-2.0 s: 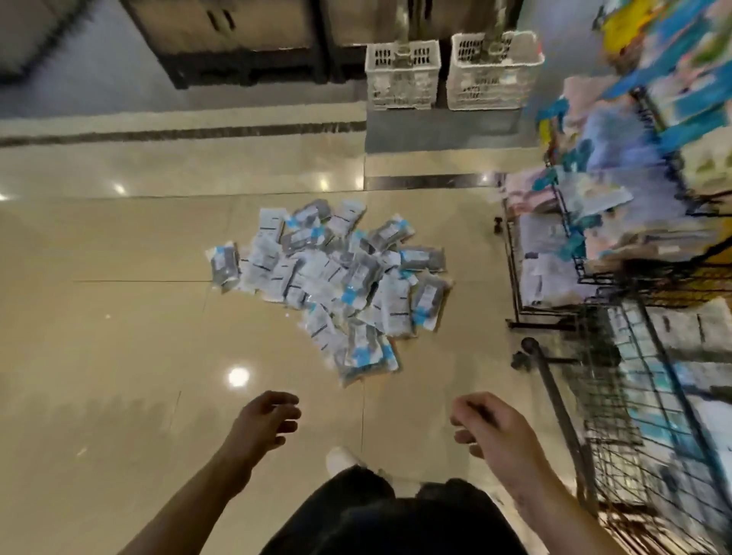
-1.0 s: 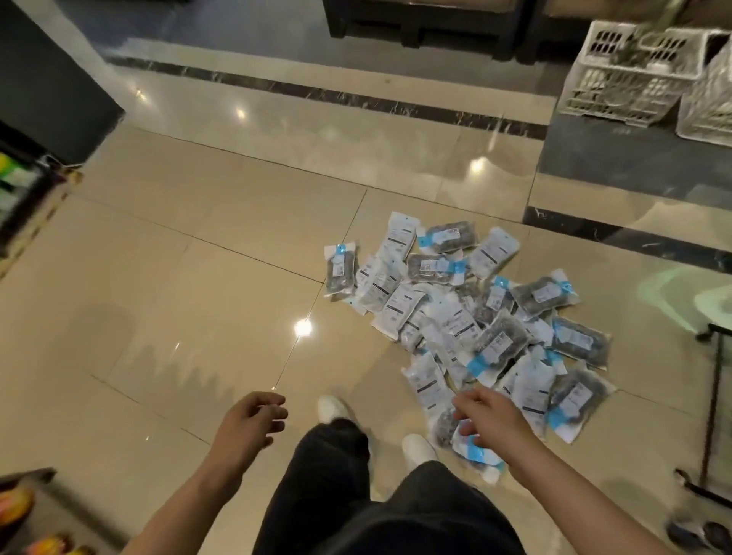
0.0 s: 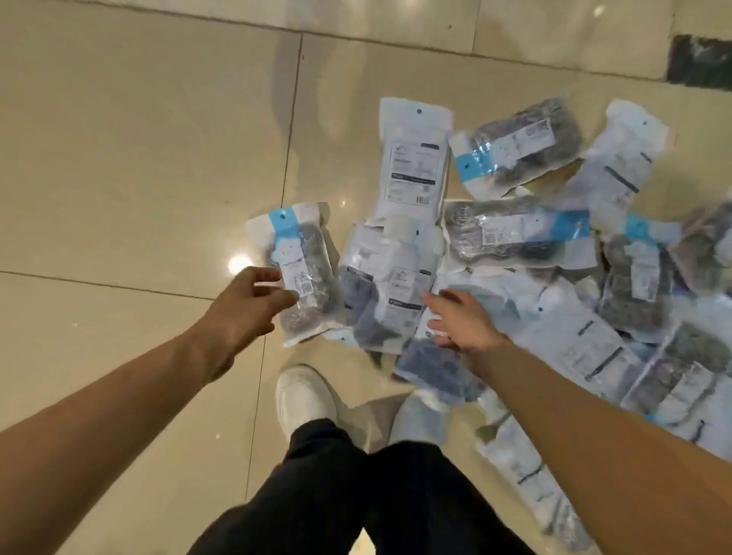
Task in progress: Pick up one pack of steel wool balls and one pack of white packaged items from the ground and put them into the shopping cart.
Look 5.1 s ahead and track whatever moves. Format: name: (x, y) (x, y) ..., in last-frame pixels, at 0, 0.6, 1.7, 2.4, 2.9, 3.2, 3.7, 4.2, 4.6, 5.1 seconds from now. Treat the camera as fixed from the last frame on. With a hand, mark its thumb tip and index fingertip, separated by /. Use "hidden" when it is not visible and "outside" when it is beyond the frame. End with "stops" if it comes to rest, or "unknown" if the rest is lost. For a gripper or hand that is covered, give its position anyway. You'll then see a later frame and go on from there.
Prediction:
steel wool pack with blue label: (297, 272) (301, 293) hidden hidden hidden hidden hidden hidden hidden hidden
left hand: (296, 295)/(283, 278) (315, 301)/(304, 298) unknown
right hand: (415, 294)/(431, 297) (392, 298)/(403, 302) unknown

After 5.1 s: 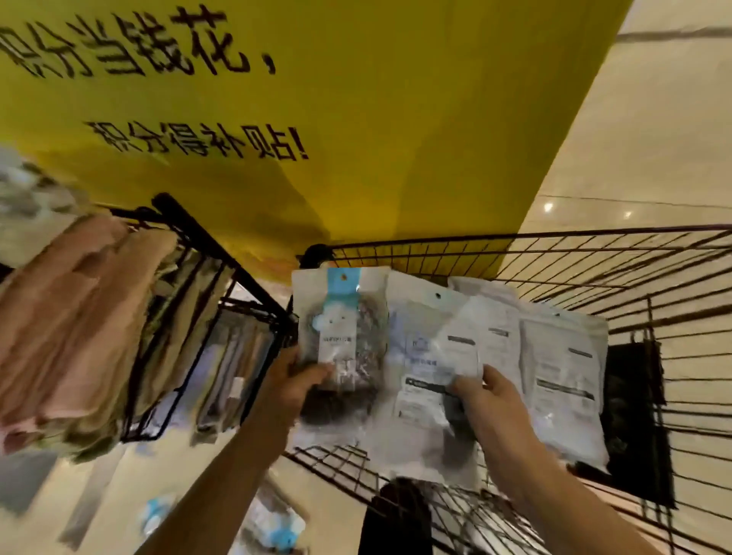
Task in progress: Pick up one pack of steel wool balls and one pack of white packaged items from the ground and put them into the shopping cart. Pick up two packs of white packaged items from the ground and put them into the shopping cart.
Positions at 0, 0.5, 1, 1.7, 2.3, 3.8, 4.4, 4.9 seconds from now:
steel wool pack with blue label: (337, 352) (345, 339) (343, 331) stops
white pack with printed label: (429, 378) (403, 343) (398, 337) stops
left hand: (327, 372)/(325, 366) (338, 341)/(332, 333) (333, 370)/(330, 347) outside outside unknown
right hand: (450, 387)/(454, 387) (408, 344)/(419, 328) (402, 345)/(413, 344) outside outside outside outside outside

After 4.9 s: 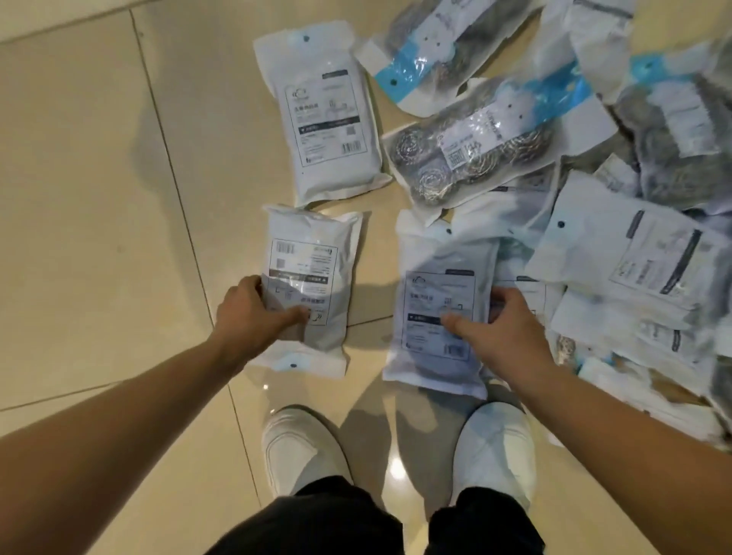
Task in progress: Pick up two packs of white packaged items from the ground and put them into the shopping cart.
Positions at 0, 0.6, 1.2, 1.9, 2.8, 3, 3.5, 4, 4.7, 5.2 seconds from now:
white pack with printed label: (307, 288) (301, 321) hidden hidden hidden hidden hidden hidden hidden hidden
white pack with printed label: (440, 307) (449, 348) hidden hidden hidden hidden hidden hidden hidden hidden
left hand: (314, 314)/(285, 294) (311, 350)/(286, 324) unknown
right hand: (444, 315)/(479, 297) (457, 370)/(466, 334) unknown

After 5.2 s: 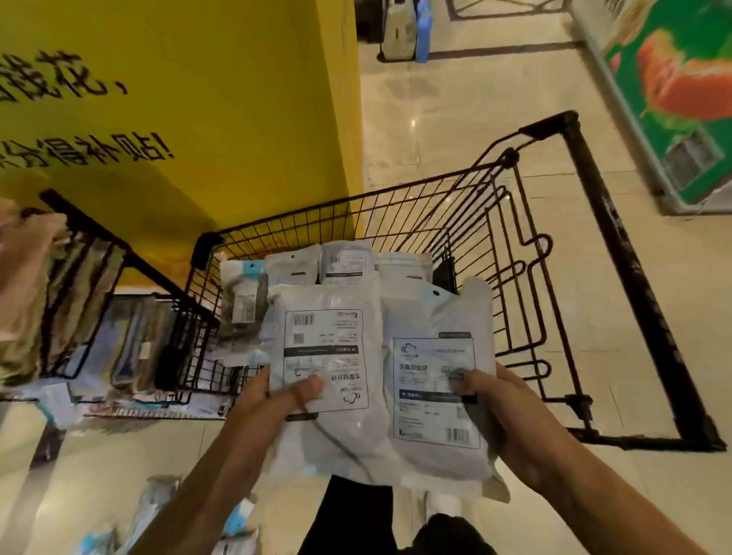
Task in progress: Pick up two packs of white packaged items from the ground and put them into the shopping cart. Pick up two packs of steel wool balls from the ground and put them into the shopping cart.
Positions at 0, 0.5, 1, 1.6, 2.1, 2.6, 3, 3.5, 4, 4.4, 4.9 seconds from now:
white pack with printed label: (328, 378) (330, 300) (337, 295) (339, 289) stops
white pack with printed label: (437, 387) (413, 306) (410, 302) stops
left hand: (328, 391)/(314, 365) (322, 299)/(322, 289) (332, 294)/(325, 288) (328, 309)/(325, 304) (258, 407)/(263, 402) outside outside outside unknown
right hand: (458, 389)/(445, 366) (420, 299)/(419, 288) (416, 288)/(426, 283) (401, 315)/(401, 314) (388, 342)/(384, 345) (379, 411)/(383, 421) outside outside outside outside outside

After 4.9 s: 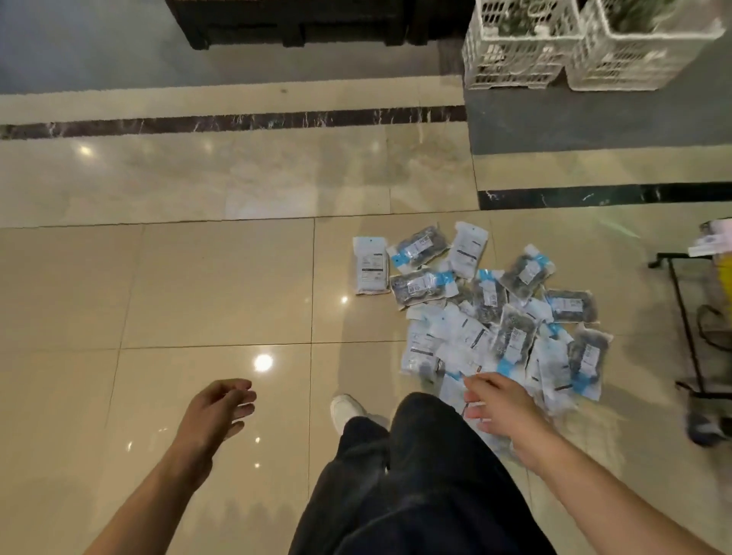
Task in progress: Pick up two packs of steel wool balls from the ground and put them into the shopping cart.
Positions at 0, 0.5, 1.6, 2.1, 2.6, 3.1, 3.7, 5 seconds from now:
steel wool pack with blue label: (417, 248) (417, 248) (419, 249) (406, 241) (423, 207) (438, 248) outside outside
steel wool pack with blue label: (424, 286) (424, 286) (424, 290) (428, 287) (457, 284) (413, 368) outside outside
left hand: (241, 394)/(252, 389) (328, 238)/(334, 237) (419, 249)/(411, 239) (410, 242)/(409, 239) (422, 199)/(434, 196) (453, 229)/(471, 233) outside outside
right hand: (468, 383)/(465, 389) (443, 303)/(442, 309) (419, 283)/(418, 302) (428, 282)/(427, 287) (455, 275)/(461, 273) (424, 355)/(441, 366) outside outside

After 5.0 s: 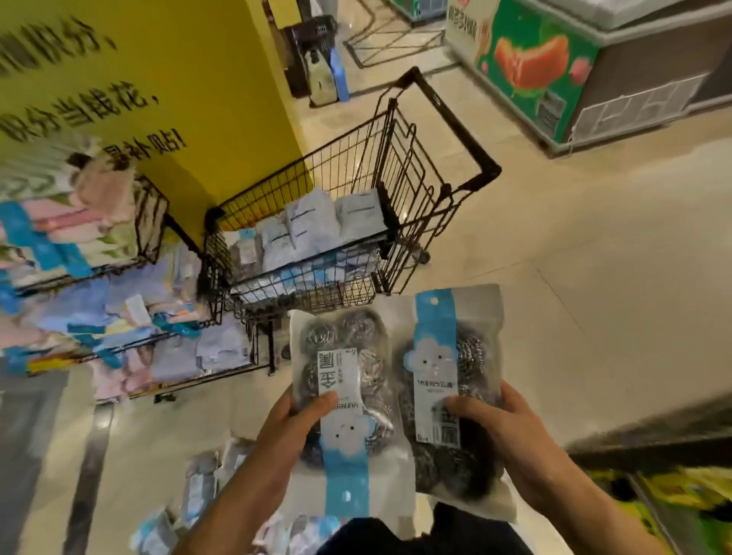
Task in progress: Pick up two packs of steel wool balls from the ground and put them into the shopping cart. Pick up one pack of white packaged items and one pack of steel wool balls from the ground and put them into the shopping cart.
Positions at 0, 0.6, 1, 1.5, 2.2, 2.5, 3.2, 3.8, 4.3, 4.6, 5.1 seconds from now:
steel wool pack with blue label: (347, 412) (308, 258) (300, 208) (316, 214) (315, 215) (315, 215) (315, 215) hidden hidden hidden hidden
steel wool pack with blue label: (446, 400) (389, 255) (370, 212) (369, 221) (368, 219) (368, 219) (368, 219) hidden hidden hidden hidden
left hand: (336, 397)/(332, 379) (293, 242)/(292, 238) (292, 195)/(290, 195) (312, 199)/(308, 202) (292, 230)/(295, 226) (288, 231)/(291, 226) (284, 415)/(281, 415) (195, 541)/(195, 531) (171, 480)/(170, 478) (192, 492)/(188, 496) (201, 480)/(175, 495)
right hand: (448, 406)/(448, 383) (366, 224)/(371, 211) (355, 185)/(358, 178) (356, 192)/(366, 191) (360, 200)/(358, 200) (362, 188)/(359, 187) (296, 297)/(297, 298) (209, 386)/(211, 388) (216, 420)/(222, 418) (238, 449)/(244, 436) (242, 467)/(254, 448)

